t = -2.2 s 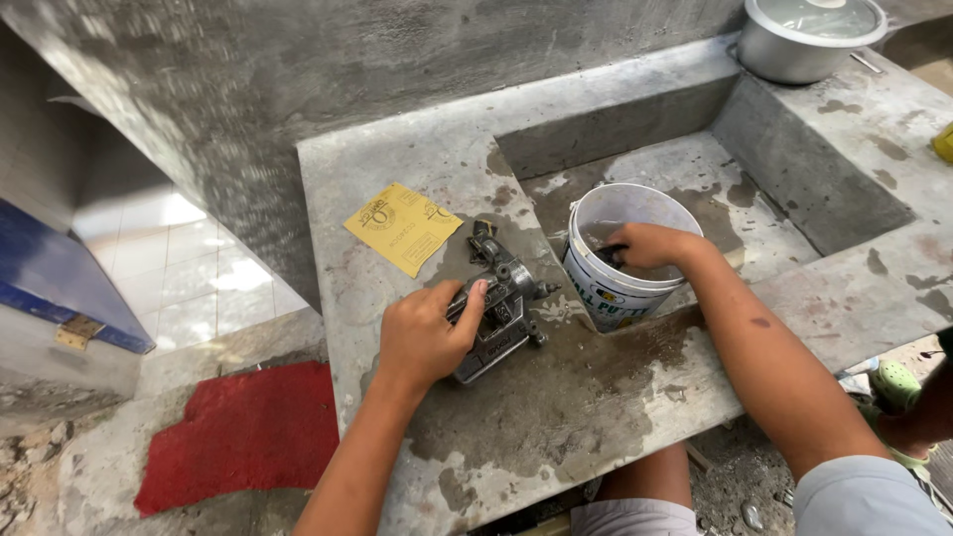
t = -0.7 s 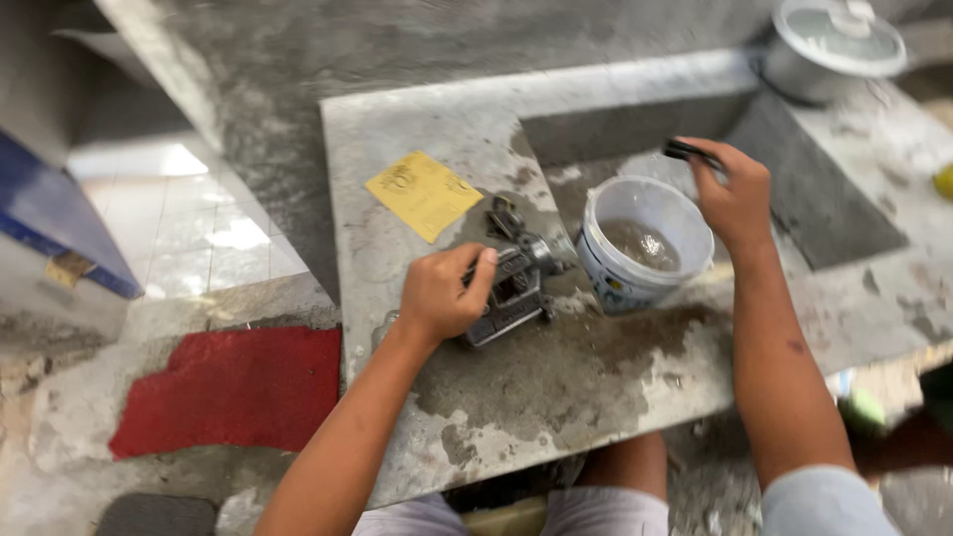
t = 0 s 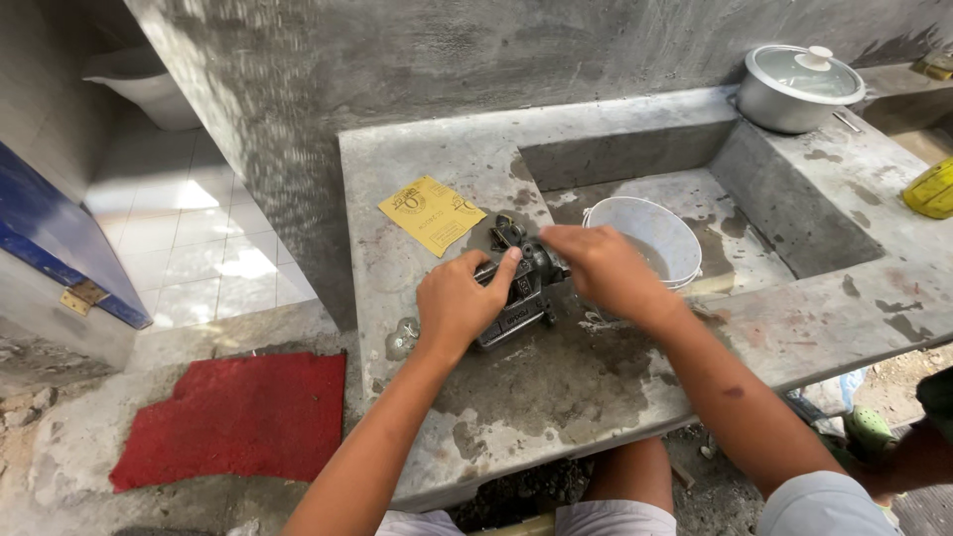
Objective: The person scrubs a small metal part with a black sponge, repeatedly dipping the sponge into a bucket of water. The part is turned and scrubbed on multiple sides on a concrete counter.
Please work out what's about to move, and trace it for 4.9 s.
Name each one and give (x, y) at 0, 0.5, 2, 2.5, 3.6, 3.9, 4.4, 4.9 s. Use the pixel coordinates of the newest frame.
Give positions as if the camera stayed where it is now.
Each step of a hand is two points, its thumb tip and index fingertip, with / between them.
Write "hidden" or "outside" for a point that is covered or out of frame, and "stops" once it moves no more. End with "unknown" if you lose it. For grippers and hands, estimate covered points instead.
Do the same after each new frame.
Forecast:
gray metal machine part: (514, 301) (508, 295) (510, 299) (509, 299) (488, 282) (496, 291) (513, 289) (514, 308)
black sponge: (548, 247) hidden hidden (575, 272) hidden hidden hidden (616, 260)
left hand: (504, 252)/(487, 277) (496, 242)/(482, 273) (499, 251)/(483, 279) (499, 253)/(483, 279) (444, 239)/(475, 261) (465, 264)/(478, 277) (476, 275)/(485, 279) (505, 290)/(481, 286)
right hand: (580, 257)/(547, 227) (581, 290)/(537, 238) (567, 291)/(539, 245) (583, 325)/(552, 284) (512, 326)/(484, 286) (525, 334)/(496, 294) (522, 336)/(503, 300) (622, 268)/(613, 263)

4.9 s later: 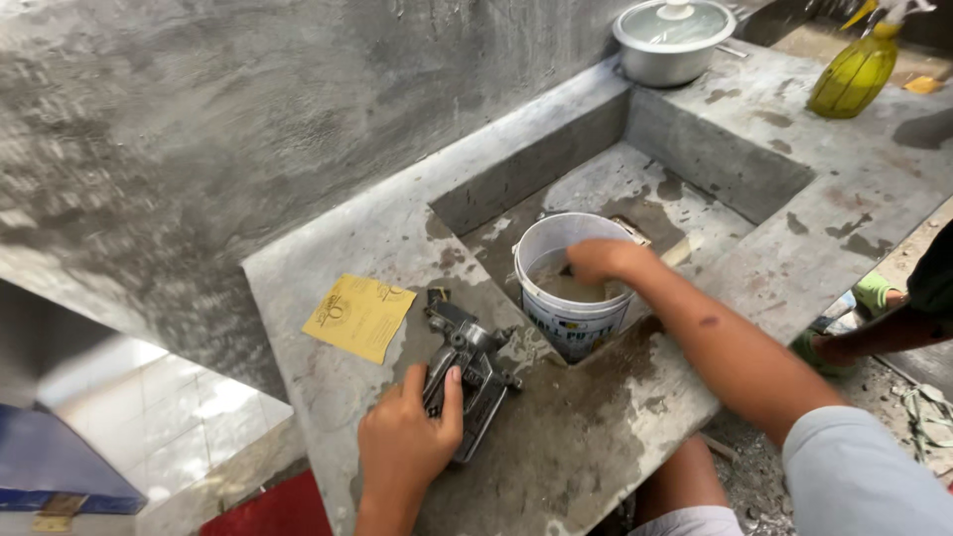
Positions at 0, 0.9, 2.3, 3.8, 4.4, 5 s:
gray metal machine part: (471, 387) (476, 381) (435, 382) (439, 377) (439, 370) (473, 383)
black sponge: (567, 270) (574, 285) (568, 228) (417, 357) (422, 353) (454, 332)
left hand: (454, 374)/(429, 378) (472, 382)/(438, 340) (408, 352)/(393, 339) (394, 340)/(405, 350) (394, 342)/(406, 353) (453, 366)/(434, 338)
right hand: (576, 277)/(566, 273) (584, 294)/(574, 292) (584, 241)/(562, 235) (464, 353)/(421, 350) (454, 354)/(424, 340) (475, 332)/(461, 322)

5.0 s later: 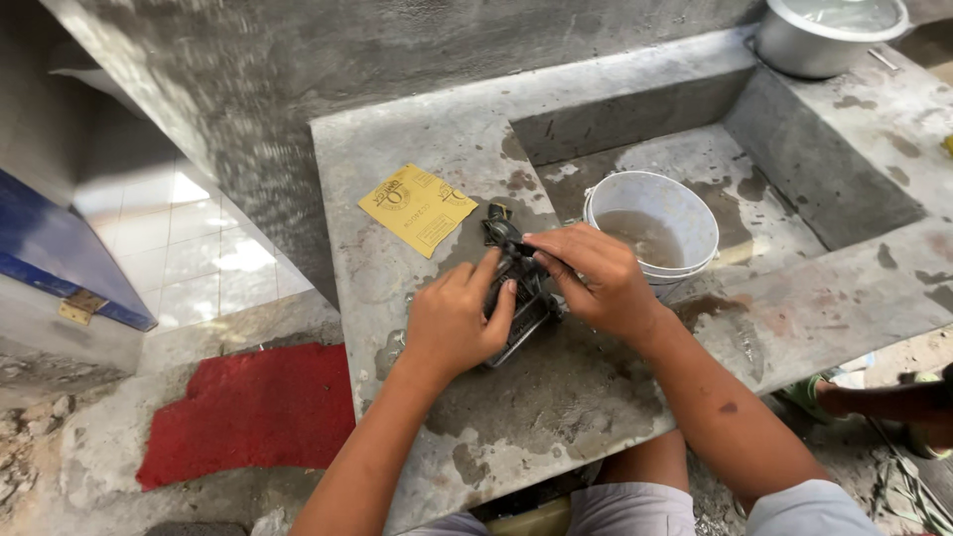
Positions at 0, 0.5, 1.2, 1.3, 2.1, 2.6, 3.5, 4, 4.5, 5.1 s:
gray metal machine part: (520, 305) (508, 331) (512, 324) stops
black sponge: (524, 249) (539, 295) (560, 357) (562, 345) (557, 361) (555, 359) (560, 347) (555, 366) (559, 349) (557, 354)
left hand: (506, 283)/(494, 252) (522, 287)/(522, 273) (522, 281)/(518, 273) stops
right hand: (544, 256)/(536, 241) (561, 339)/(548, 317) (592, 352)/(546, 326) (595, 350)/(546, 323) (581, 349)/(547, 326) (583, 353)/(546, 328) (591, 348)/(548, 323) (583, 354)/(551, 325) (585, 344)/(548, 323) (579, 343)/(545, 326)

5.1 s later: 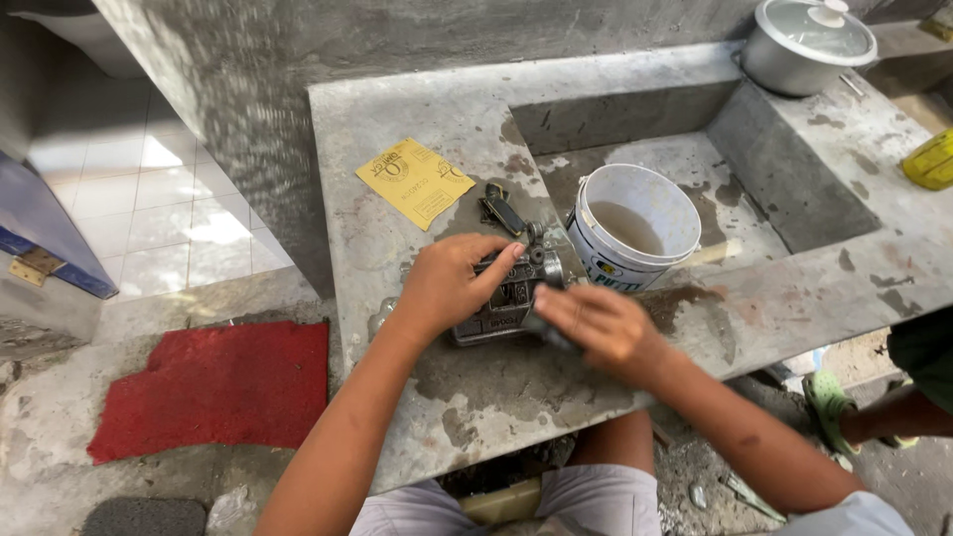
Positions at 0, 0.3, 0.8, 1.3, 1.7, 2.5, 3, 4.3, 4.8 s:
gray metal machine part: (502, 293) (506, 297) (503, 298) (506, 302) (504, 306) (500, 313) (494, 301) (498, 288) (501, 291)
black sponge: (548, 329) (584, 285) (618, 243) (635, 226) (649, 194) (545, 310) (572, 269) (554, 277) (554, 285)
left hand: (515, 252)/(509, 246) (513, 253)/(507, 247) (508, 245)/(499, 245) (511, 250)/(502, 251) (526, 262)/(495, 252) (507, 254)/(481, 275) (507, 250)/(490, 259) (516, 226)/(496, 254) (515, 231)/(497, 253)
right hand: (569, 321)/(539, 300) (608, 271)/(590, 254) (627, 258)/(607, 251) (654, 233)/(623, 223) (654, 204)/(639, 182) (548, 315)/(533, 283) (548, 284)/(549, 264) (541, 277)/(549, 271) (543, 285)/(546, 274)

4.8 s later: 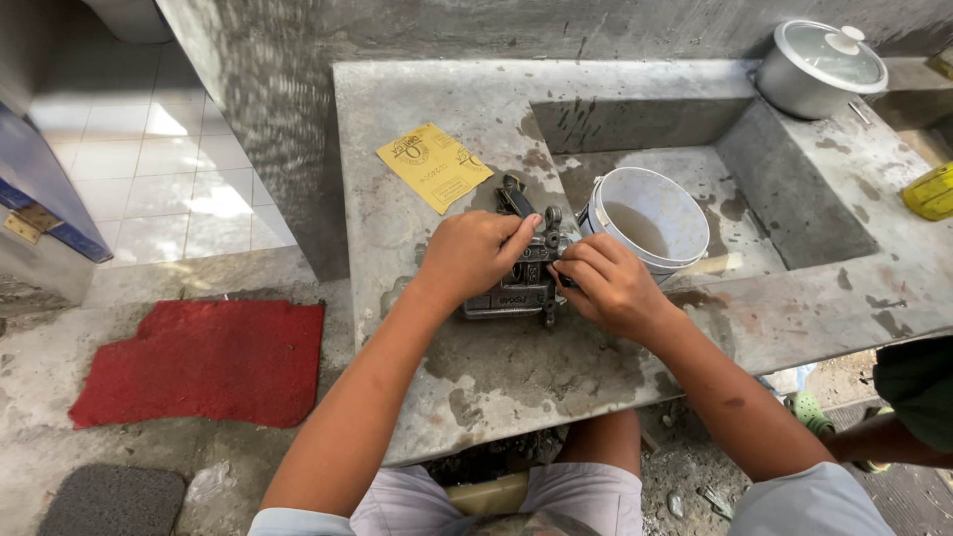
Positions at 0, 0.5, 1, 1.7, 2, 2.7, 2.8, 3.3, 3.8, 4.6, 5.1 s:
black sponge: (567, 278) (569, 276) (564, 279) (559, 285) (570, 283) (561, 279) (568, 279) (605, 267) (573, 274) (555, 291) (566, 293)
right hand: (555, 277)/(560, 267) (554, 272)/(561, 263) (554, 272)/(561, 263) (549, 282)/(558, 269) (563, 281)/(565, 268) (557, 284)/(562, 262) (555, 279)/(562, 258) (576, 266)/(588, 255) (572, 274)/(571, 258) (562, 297)/(555, 263) (565, 300)/(560, 268)

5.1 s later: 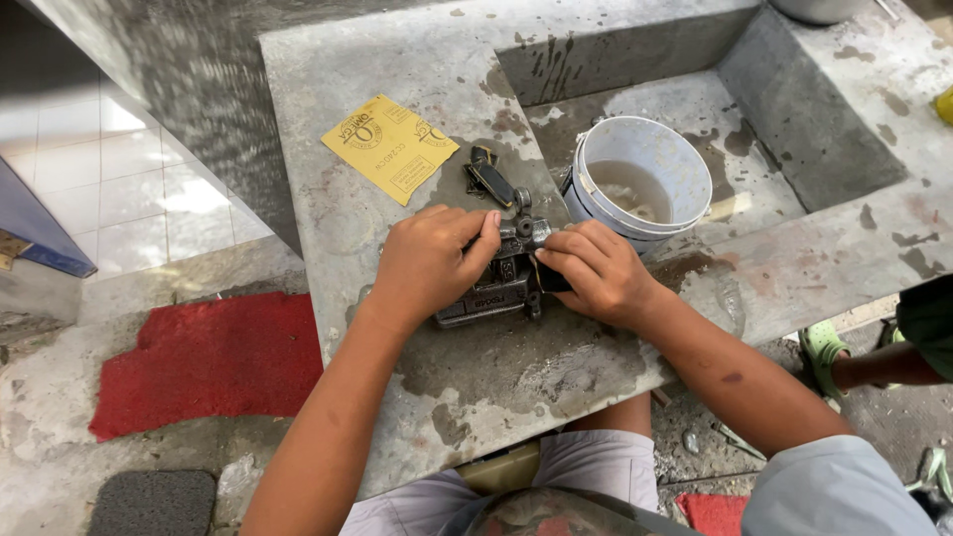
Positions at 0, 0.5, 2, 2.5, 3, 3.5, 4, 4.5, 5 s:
right hand: (553, 282)/(541, 251) (550, 283)/(540, 254) (551, 274)/(543, 252) (546, 268)/(546, 248) (541, 261)/(547, 246) (541, 271)/(542, 255) (549, 273)/(543, 251) (548, 278)/(544, 254) (545, 283)/(538, 257)

